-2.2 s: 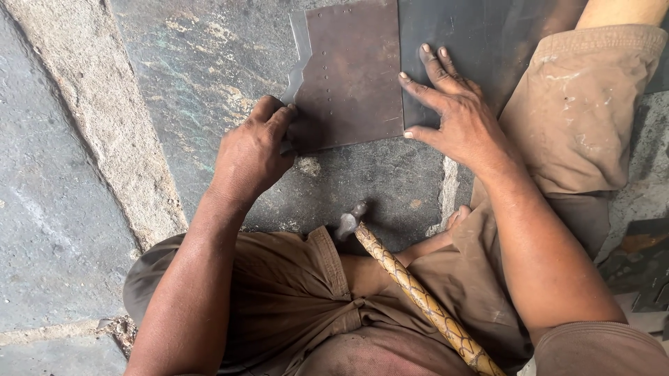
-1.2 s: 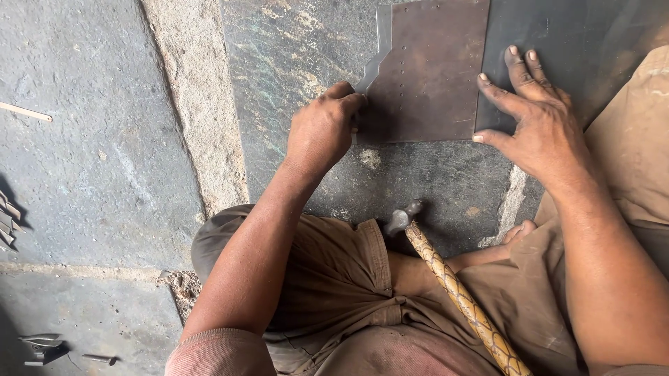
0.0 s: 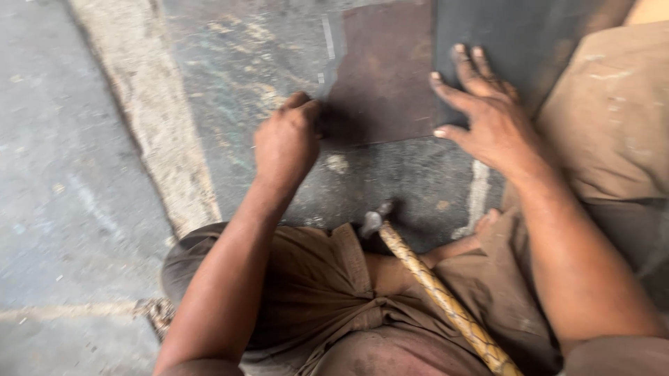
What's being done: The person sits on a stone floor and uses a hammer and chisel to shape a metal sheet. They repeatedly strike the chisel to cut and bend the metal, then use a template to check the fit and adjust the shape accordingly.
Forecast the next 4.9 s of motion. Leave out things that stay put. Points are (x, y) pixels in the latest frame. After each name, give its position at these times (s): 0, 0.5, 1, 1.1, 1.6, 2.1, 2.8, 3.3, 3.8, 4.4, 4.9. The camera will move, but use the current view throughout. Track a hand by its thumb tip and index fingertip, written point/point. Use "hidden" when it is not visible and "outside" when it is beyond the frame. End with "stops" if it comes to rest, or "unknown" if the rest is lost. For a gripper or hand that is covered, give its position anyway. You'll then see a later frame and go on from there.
left hand: (308, 123)/(319, 109) (309, 122)/(320, 109) (308, 120)/(321, 113) (308, 117)/(320, 112) (307, 117)/(318, 110) (307, 123)/(320, 114) (311, 124)/(317, 113) (303, 120)/(320, 112) (305, 119)/(319, 114) (316, 117)/(320, 120) (336, 115)/(326, 115)
right hand: (437, 137)/(433, 82) (435, 136)/(432, 83) (434, 135)/(430, 82) (433, 135)/(430, 82) (433, 138)/(431, 86) (434, 134)/(430, 83) (434, 136)/(429, 86) (435, 134)/(430, 84) (432, 135)/(428, 84) (432, 131)/(428, 82) (430, 119)/(444, 43)

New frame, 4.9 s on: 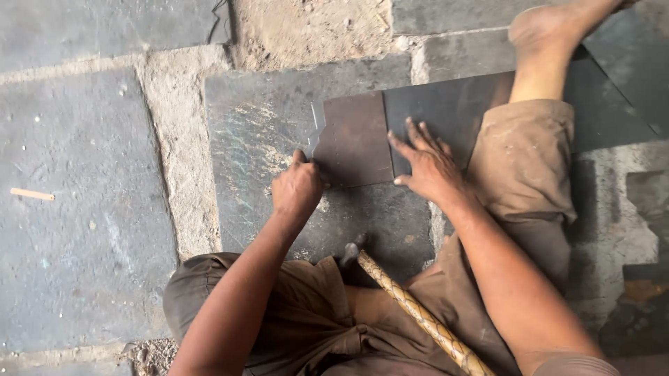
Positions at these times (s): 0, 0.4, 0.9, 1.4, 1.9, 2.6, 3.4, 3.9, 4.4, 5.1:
ball-peen hammer with yellow patterned handle: (412, 307) (412, 307) (412, 307) (415, 312) (407, 323) (382, 360) (391, 295) (386, 286) stops
short dark steel chisel: hidden hidden hidden hidden hidden hidden hidden (287, 179) (268, 169) (299, 191)
left hand: (322, 177)/(314, 178) (321, 173)/(319, 173) (323, 166)/(317, 167) (321, 164)/(319, 166) (325, 152)/(328, 151) (328, 147)/(335, 149) (326, 156)/(322, 153) (264, 158)/(293, 161) (271, 175)/(263, 157) (306, 190)/(302, 178)
right hand: (395, 180)/(396, 127) (434, 155)/(506, 99) (396, 252)/(415, 243) (383, 309)/(380, 253) (398, 336)/(389, 273) outside/(386, 331) (388, 320)/(389, 268) (416, 318)/(414, 273) outside (377, 265)/(390, 226)

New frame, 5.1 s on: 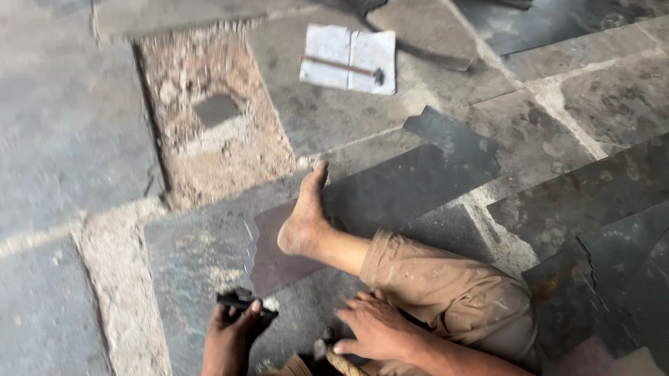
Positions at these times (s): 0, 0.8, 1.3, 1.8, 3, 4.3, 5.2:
ball-peen hammer with yellow patterned handle: (345, 366) (378, 375) (366, 370) (355, 340) (351, 291) (367, 258) (323, 261)
short dark steel chisel: (247, 306) (240, 289) (265, 279) (260, 279) (253, 260) (268, 263) (257, 256)
left hand: (253, 302)/(247, 293) (259, 284)/(252, 279) (276, 280)/(267, 274) (273, 283)/(263, 276) (264, 263)/(259, 260) (273, 266)/(264, 259) (265, 257)/(259, 252)
right hand: (338, 352)/(340, 311) (353, 359)/(338, 311) outside/(372, 365) outside/(373, 341) (381, 329)/(375, 295) (386, 318)/(384, 286) (368, 312)/(365, 282)

